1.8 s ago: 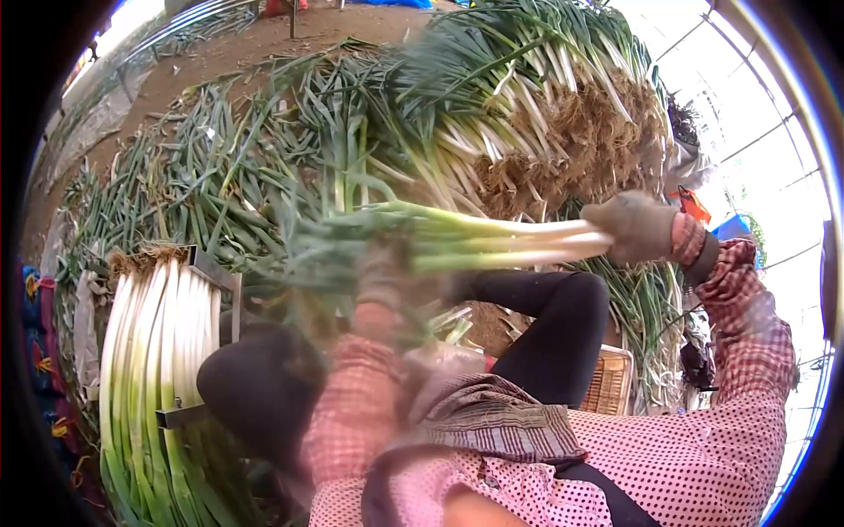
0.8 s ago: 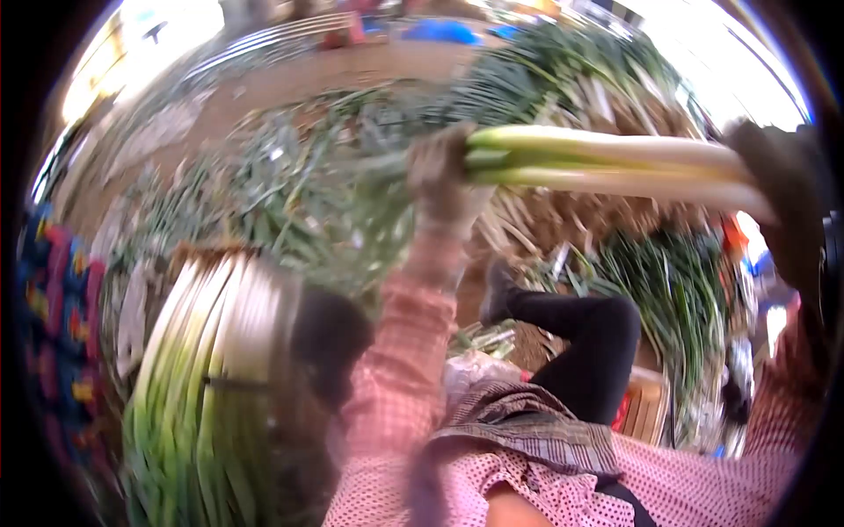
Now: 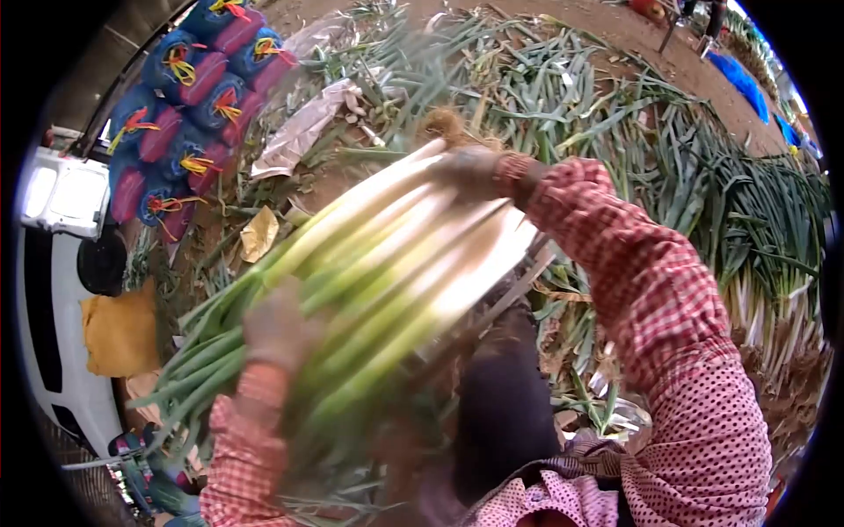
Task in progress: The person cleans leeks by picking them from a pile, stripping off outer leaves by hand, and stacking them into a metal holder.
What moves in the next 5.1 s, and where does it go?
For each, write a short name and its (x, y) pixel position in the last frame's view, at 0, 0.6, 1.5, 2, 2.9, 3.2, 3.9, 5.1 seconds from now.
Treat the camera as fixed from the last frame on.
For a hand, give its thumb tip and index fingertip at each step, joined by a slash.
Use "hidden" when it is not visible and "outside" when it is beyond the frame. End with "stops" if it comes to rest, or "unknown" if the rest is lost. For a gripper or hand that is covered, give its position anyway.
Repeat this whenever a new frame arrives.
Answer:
bunch of leeks: (359, 248) (372, 257) (355, 259) (301, 290) (301, 290) (301, 290) (301, 290) hidden
left hand: (331, 308)/(299, 290) (334, 292)/(295, 268) (323, 284)/(295, 248) (234, 447)/(175, 399) (200, 351)/(178, 323) (293, 339)/(245, 276) (286, 335)/(240, 278) (632, 310)/(625, 304)
right hand: (448, 203)/(424, 182) (461, 194)/(464, 198) (402, 205)/(396, 168) (397, 201)/(395, 162) (394, 203)/(399, 165) (395, 207)/(399, 166) (410, 214)/(421, 157) (646, 309)/(649, 308)

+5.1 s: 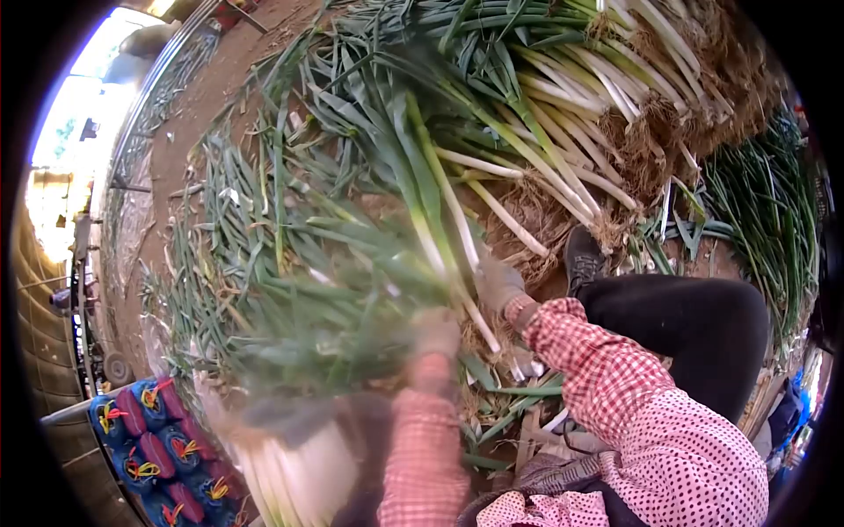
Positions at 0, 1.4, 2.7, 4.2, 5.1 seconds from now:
small bunch of leeks: (435, 224) (414, 219) (411, 220) (406, 273) (418, 235)
left hand: (457, 317)/(450, 313) (394, 307)/(405, 304) (470, 296)/(478, 299) (437, 382)/(434, 381) (472, 303)/(480, 300)

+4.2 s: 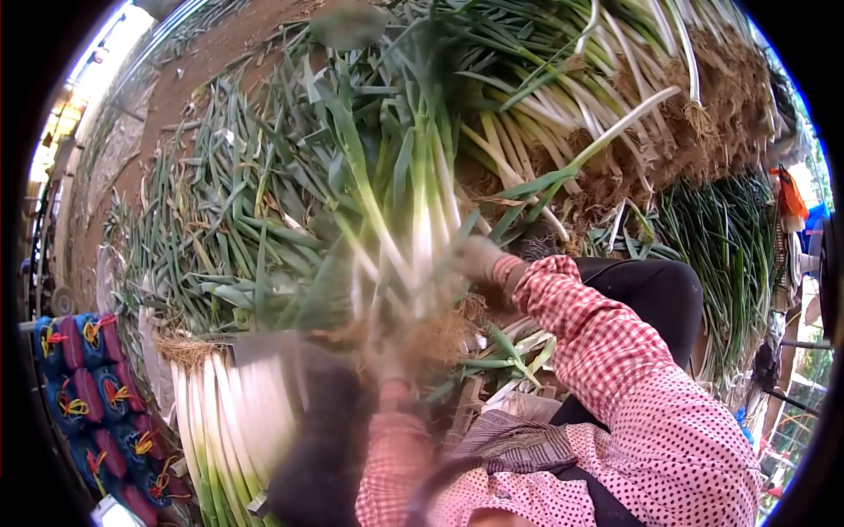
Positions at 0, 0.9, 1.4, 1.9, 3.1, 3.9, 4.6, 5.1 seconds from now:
small bunch of leeks: (377, 227) (397, 192) (345, 149) (347, 294) outside (226, 525) (185, 456) (199, 510)
left hand: (386, 333)/(382, 334) (432, 258)/(440, 258) (361, 271)/(369, 275) (399, 351)/(403, 348) (175, 453)/(171, 463) outside (197, 486)/(196, 500) outside
right hand: (449, 263)/(452, 261) (432, 264)/(450, 256) (492, 214)/(498, 187) (411, 349)/(422, 325) outside (199, 442)/(196, 442) (175, 405)/(163, 388) (174, 407)/(166, 391)

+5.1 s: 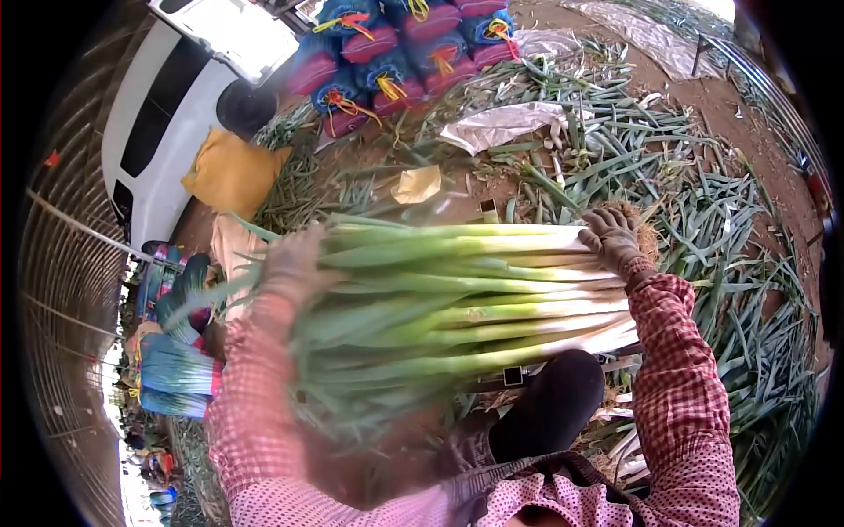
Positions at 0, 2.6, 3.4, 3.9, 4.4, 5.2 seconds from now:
pair of thick leeks: hidden hidden (707, 418) (722, 402) (694, 428) (671, 512)
left hand: (342, 273)/(320, 228) (465, 239)/(442, 222) (653, 444)/(653, 438) (671, 430)/(665, 432) (641, 457)/(633, 459) outside
right hand: (582, 235)/(588, 215) (638, 453)/(635, 452) (681, 496)/(679, 499) (685, 453)/(688, 461) (633, 477)/(634, 478) outside

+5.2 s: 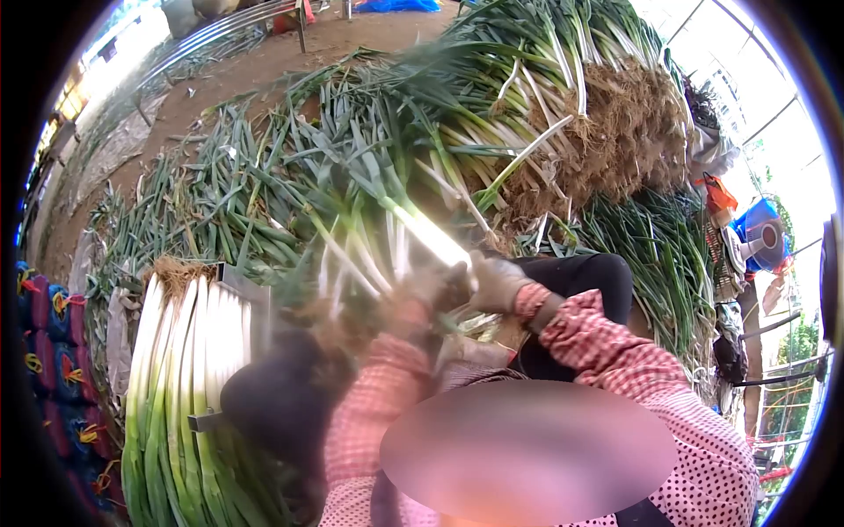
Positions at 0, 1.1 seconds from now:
pair of thick leeks: (409, 217) (184, 403)
left hand: (465, 269)/(447, 273) (199, 461)/(177, 471)
right hand: (473, 297)/(479, 266) (198, 302)/(189, 308)

